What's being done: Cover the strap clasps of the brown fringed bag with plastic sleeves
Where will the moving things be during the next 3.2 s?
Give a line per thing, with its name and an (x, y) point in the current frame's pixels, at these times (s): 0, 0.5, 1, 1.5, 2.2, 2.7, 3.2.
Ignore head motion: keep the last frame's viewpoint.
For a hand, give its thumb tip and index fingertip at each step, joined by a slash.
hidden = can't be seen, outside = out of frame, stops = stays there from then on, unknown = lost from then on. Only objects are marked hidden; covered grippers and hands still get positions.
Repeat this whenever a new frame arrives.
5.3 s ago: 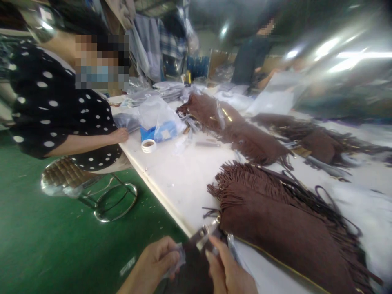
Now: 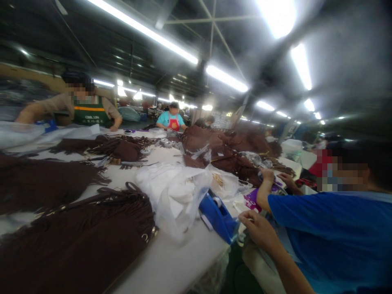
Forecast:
right hand: (241, 216)/(241, 221) (223, 234)/(224, 235) unknown

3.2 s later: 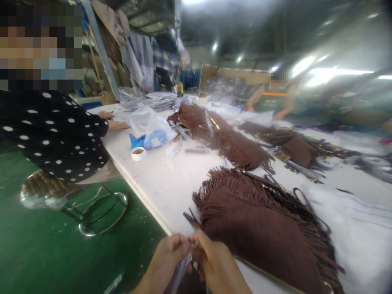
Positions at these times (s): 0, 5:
left hand: (191, 240)/(189, 254) (226, 230)/(223, 221)
right hand: (199, 252)/(187, 244) outside

